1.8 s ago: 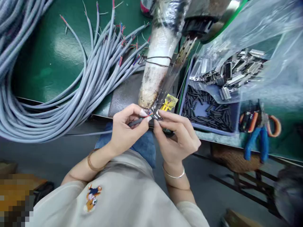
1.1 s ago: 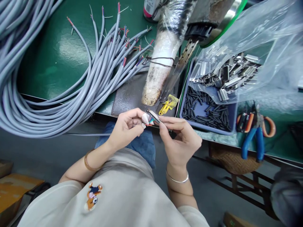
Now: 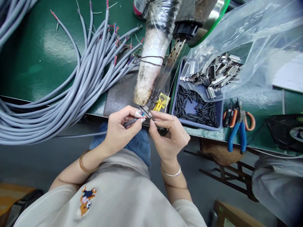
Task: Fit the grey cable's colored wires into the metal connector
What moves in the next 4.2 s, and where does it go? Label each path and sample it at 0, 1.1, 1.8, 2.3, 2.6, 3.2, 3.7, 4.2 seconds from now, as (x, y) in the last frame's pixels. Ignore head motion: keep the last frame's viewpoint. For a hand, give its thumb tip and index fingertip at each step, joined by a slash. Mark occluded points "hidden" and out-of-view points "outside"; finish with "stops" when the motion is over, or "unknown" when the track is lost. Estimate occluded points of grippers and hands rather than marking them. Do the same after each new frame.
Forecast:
grey cable with colored wires: (131, 122) (132, 119) (131, 119) (133, 131) (128, 147) (127, 127) (125, 131) (128, 129)
metal multi-pin connector: (146, 113) (149, 111) (148, 113) (151, 131) (154, 140) (146, 124) (141, 123) (146, 121)
thin solder wire: (169, 95) (170, 93) (168, 94) (162, 105) (161, 109) (167, 105) (166, 105) (167, 108)
left hand: (147, 120)/(141, 121) (143, 118)/(140, 119) (142, 120)/(140, 122) (156, 140)/(142, 131) (147, 150)/(147, 155) (144, 132)/(136, 127) (131, 131)/(130, 129) (147, 138)/(135, 128)
right hand: (150, 121)/(152, 125) (150, 118)/(153, 123) (148, 120)/(151, 126) (151, 135)/(154, 139) (152, 131)/(158, 137) (166, 130)/(171, 129) (146, 130)/(148, 135) (150, 133)/(153, 138)

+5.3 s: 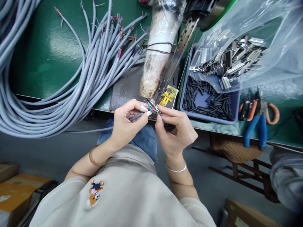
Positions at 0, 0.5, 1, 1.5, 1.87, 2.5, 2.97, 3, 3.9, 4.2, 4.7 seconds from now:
thin solder wire: (177, 93) (179, 90) (182, 95) (180, 90) (178, 90) (176, 89) (177, 85) (177, 85) (176, 86) (176, 86) (174, 88)
left hand: (157, 113)/(145, 114) (162, 109)/(146, 112) (160, 114)/(147, 115) (160, 112)/(146, 114) (159, 109)/(147, 112) (162, 115)/(148, 114) (155, 110)/(148, 113) (155, 109)/(148, 113) (152, 111)/(149, 115) (154, 110)/(149, 114) (151, 113)/(149, 115)
right hand: (157, 116)/(158, 121) (158, 114)/(157, 120) (160, 117)/(158, 120) (159, 114)/(160, 120) (157, 112)/(160, 116) (158, 114)/(161, 120) (157, 113)/(159, 118) (157, 112)/(158, 117) (156, 111)/(158, 116) (156, 110)/(158, 114) (154, 114)/(156, 119)

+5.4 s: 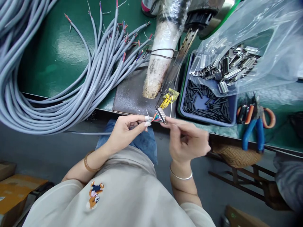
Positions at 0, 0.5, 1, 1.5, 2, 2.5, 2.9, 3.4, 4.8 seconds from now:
grey cable with colored wires: (136, 124) (140, 135) (148, 149) (138, 125) (142, 127) (141, 127) (141, 128) (140, 128) (139, 131)
metal multi-pin connector: (160, 114) (165, 128) (177, 152) (161, 123) (164, 125) (164, 126) (164, 127) (156, 124) (157, 121)
small black sleeve: hidden hidden hidden (195, 112) (164, 119) (165, 120) (162, 122) hidden hidden
thin solder wire: (172, 102) (181, 110) (203, 93) (187, 98) (174, 100) (175, 100) (173, 100) (172, 103) (173, 103)
left hand: (153, 124)/(154, 122) (152, 137)/(155, 136) (157, 152)/(166, 161) (160, 129)/(152, 125) (164, 132)/(155, 128) (162, 133)/(153, 129) (163, 136)/(154, 130) (158, 132)/(155, 120) (155, 131)/(154, 134)
right hand: (171, 123)/(169, 124) (157, 133)/(155, 135) (196, 99)/(199, 94) (199, 107)/(204, 110) (166, 117)/(168, 120) (171, 116)/(173, 120) (167, 117)/(168, 121) (154, 126)/(152, 126) (161, 123)/(157, 118)

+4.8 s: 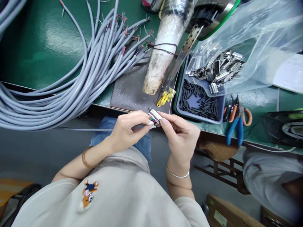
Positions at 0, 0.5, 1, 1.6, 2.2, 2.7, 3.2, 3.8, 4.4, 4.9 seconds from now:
grey cable with colored wires: (138, 127) (136, 114) (138, 111) (140, 108) (139, 109) (138, 110) (138, 111) (138, 109) (138, 111) (137, 113)
metal multi-pin connector: (155, 117) (152, 108) (156, 102) (158, 99) (157, 99) (155, 100) (154, 101) (154, 100) (153, 102) (155, 104)
thin solder wire: (172, 100) (170, 98) (173, 89) (178, 83) (178, 82) (177, 83) (177, 83) (178, 83) (177, 86) (179, 95)
left hand: (154, 127)/(153, 130) (158, 116)/(143, 114) (154, 106)/(148, 109) (157, 104)/(149, 107) (159, 104)/(149, 106) (152, 106)/(148, 108) (150, 107)/(147, 109) (149, 106)/(145, 109) (150, 108)/(148, 109) (149, 110)/(149, 111)
right hand: (159, 119)/(155, 114) (167, 117)/(170, 117) (160, 110)/(162, 114) (160, 107)/(160, 108) (158, 106)/(158, 108) (156, 107)/(158, 108) (157, 108)/(160, 112) (157, 107)/(159, 111) (159, 109)/(160, 112) (155, 117)/(161, 114)

